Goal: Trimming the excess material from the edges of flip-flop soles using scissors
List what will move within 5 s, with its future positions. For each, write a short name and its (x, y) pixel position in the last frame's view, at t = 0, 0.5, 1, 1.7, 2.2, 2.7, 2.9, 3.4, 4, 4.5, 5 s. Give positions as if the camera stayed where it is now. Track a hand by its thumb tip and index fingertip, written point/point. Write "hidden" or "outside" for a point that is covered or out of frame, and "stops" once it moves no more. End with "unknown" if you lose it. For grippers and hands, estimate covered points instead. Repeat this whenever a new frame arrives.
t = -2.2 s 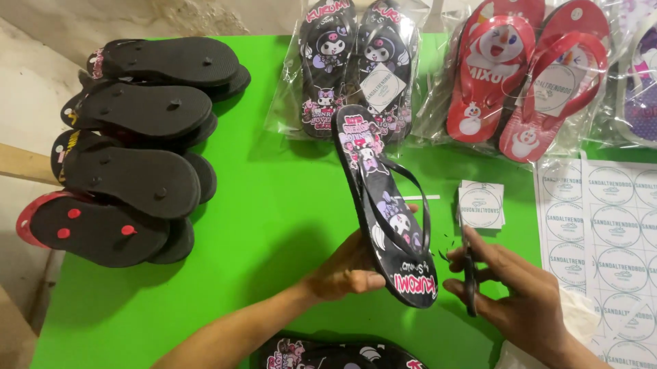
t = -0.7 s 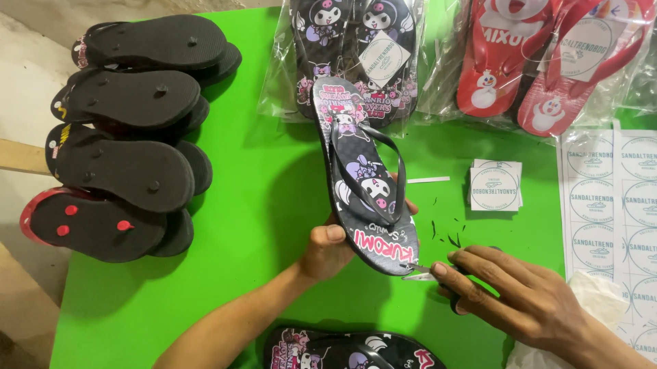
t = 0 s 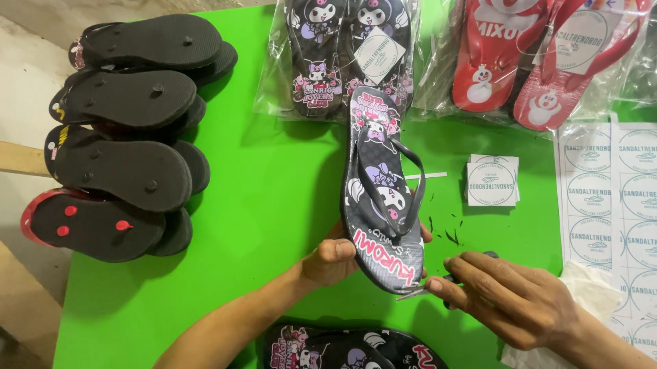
black Kuromi flip-flop: (382, 193) (386, 193) (386, 191) (384, 186) (380, 178) (369, 173) (372, 174) (370, 179) (375, 179) (381, 184) (384, 186)
black-handled scissors: (436, 288) (435, 289) (436, 287) (444, 284) (451, 279) (462, 251) (461, 252) (465, 250) (463, 252) (463, 255) (464, 257)
left hand: (358, 253)/(413, 216) (361, 254)/(415, 216) (362, 252)/(412, 211) (366, 267)/(407, 197) (407, 250)/(382, 197) (389, 226)/(371, 184) (390, 227)/(376, 188) (392, 232)/(387, 195) (394, 233)/(390, 195) (397, 240)/(395, 203) (400, 244)/(399, 207)
right hand: (440, 291)/(433, 277) (446, 289)/(429, 282) (443, 288)/(430, 280) (444, 296)/(444, 273) (437, 302)/(448, 256) (448, 273)/(465, 225) (452, 271)/(461, 228) (466, 272)/(461, 227) (459, 271)/(459, 227) (457, 272)/(460, 228) (455, 277)/(460, 228)

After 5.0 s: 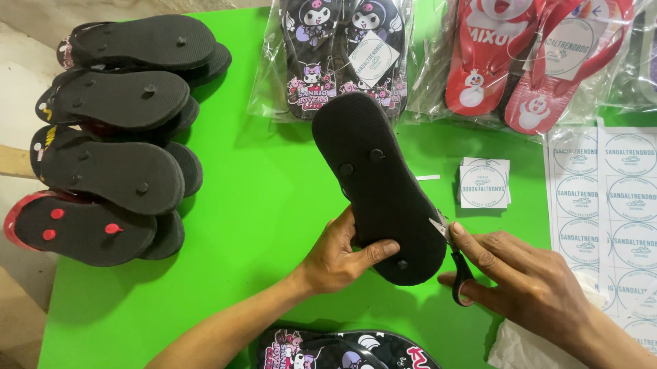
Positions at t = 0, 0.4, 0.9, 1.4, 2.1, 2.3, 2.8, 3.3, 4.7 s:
black Kuromi flip-flop: (379, 189) (382, 190) (382, 189) (382, 189) (391, 195) (394, 198) (400, 203) (368, 175) (376, 167)
black-handled scissors: (458, 258) (459, 259) (459, 258) (460, 256) (460, 255) (459, 256) (472, 237) (457, 258) (434, 274)
left hand: (394, 246)/(393, 209) (395, 248)/(394, 214) (395, 244)/(393, 210) (394, 246)/(393, 212) (397, 255)/(400, 218) (399, 256)/(402, 220) (377, 256)/(406, 225) (369, 232)/(379, 187) (397, 253)/(360, 175)
right hand: (449, 279)/(454, 230) (454, 279)/(454, 230) (455, 276)/(454, 229) (454, 275)/(455, 229) (459, 272)/(455, 228) (459, 276)/(459, 227) (486, 260)/(470, 210) (464, 264)/(451, 234) (442, 304)/(430, 256)

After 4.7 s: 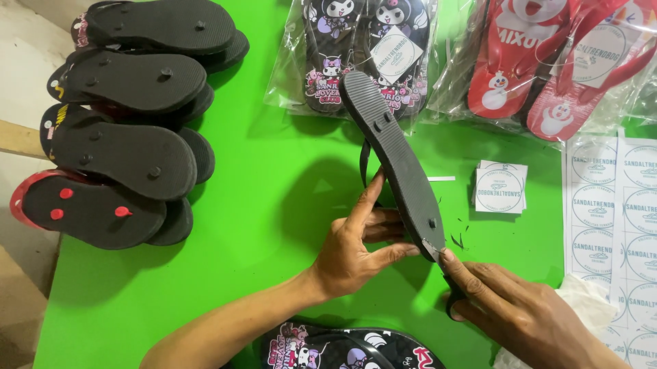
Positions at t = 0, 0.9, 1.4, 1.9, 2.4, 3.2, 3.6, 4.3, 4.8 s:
black Kuromi flip-flop: (396, 166) (398, 168) (401, 169) (403, 172) (406, 174) (414, 180) (419, 185) (401, 195) (403, 210)
black-handled scissors: (448, 277) (449, 279) (447, 282) (447, 283) (447, 286) (453, 286) (456, 287) (481, 254) (516, 224)
left hand: (413, 254)/(380, 172) (418, 266)/(391, 184) (421, 269)/(393, 191) (422, 271)/(396, 195) (424, 274)/(403, 202) (427, 279)/(407, 215) (432, 283)/(411, 224) (432, 276)/(412, 227) (397, 228)/(346, 176)
right hand: (453, 307)/(446, 258) (453, 315)/(447, 261) (450, 317)/(448, 261) (448, 317)/(447, 259) (441, 322)/(445, 259) (444, 323)/(449, 258) (447, 321)/(453, 257) (463, 282)/(487, 216) (493, 251)/(521, 186)

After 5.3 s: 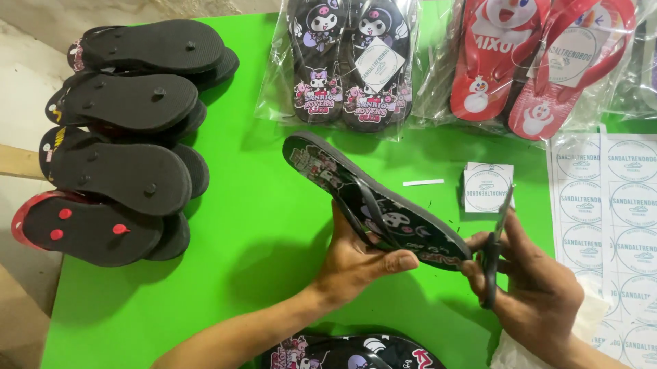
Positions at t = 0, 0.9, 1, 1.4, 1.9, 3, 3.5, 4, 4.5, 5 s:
black Kuromi flip-flop: (376, 203) (355, 174) (357, 177) (358, 177) (360, 178) (357, 176) (365, 182) (363, 181) (363, 181) (353, 174)
black-handled scissors: (494, 246) (448, 261) stops
left hand: (409, 258)/(369, 192) (363, 204)/(349, 169) (365, 207)/(350, 166) (366, 209)/(351, 172) (369, 210)/(352, 171) (364, 206)/(349, 171) (373, 217)/(361, 181) (372, 215)/(358, 176) (373, 214)/(358, 173) (364, 205)/(346, 167)
right hand: (469, 267)/(510, 206) (444, 280)/(444, 240) (444, 277)/(442, 240) (441, 280)/(442, 241) (446, 278)/(445, 240) (442, 284)/(444, 239) (440, 281)/(445, 241) (441, 276)/(443, 238) stops

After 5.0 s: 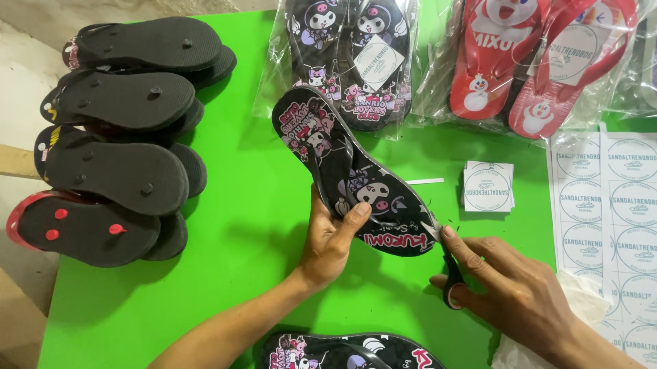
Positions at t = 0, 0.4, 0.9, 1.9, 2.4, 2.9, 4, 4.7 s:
black Kuromi flip-flop: (353, 174) (356, 176) (359, 178) (379, 189) (395, 204) (398, 206) (398, 211) (403, 216)
black-handled scissors: (449, 261) (450, 262) (450, 263) (453, 274) (454, 271) (451, 270) (454, 273) (455, 275)
left hand: (364, 205)/(346, 166) (367, 209)/(350, 172) (368, 210)/(351, 172) (381, 224)/(375, 193) (395, 240)/(387, 210) (396, 246)/(385, 212) (390, 239)/(381, 219) (394, 243)/(392, 220)
right hand: (442, 276)/(445, 235) (442, 279)/(445, 236) (440, 281)/(444, 236) (446, 294)/(445, 241) (447, 296)/(445, 240) (452, 304)/(441, 237) (458, 304)/(447, 242) (457, 308)/(447, 243)

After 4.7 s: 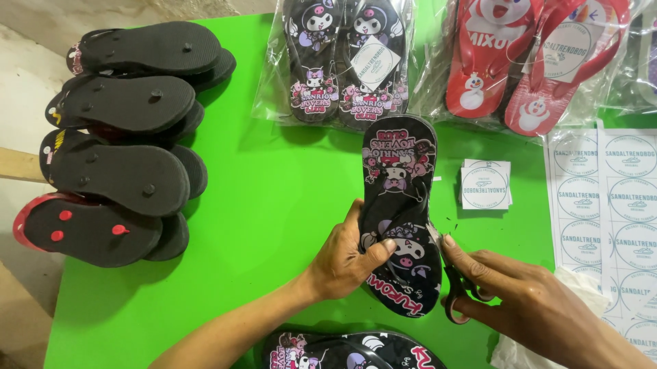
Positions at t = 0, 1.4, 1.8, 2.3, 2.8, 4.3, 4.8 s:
left hand: (391, 242)/(390, 219) (396, 248)/(392, 221) (396, 248)/(392, 221) (401, 252)/(396, 222) (404, 256)/(398, 226) stops

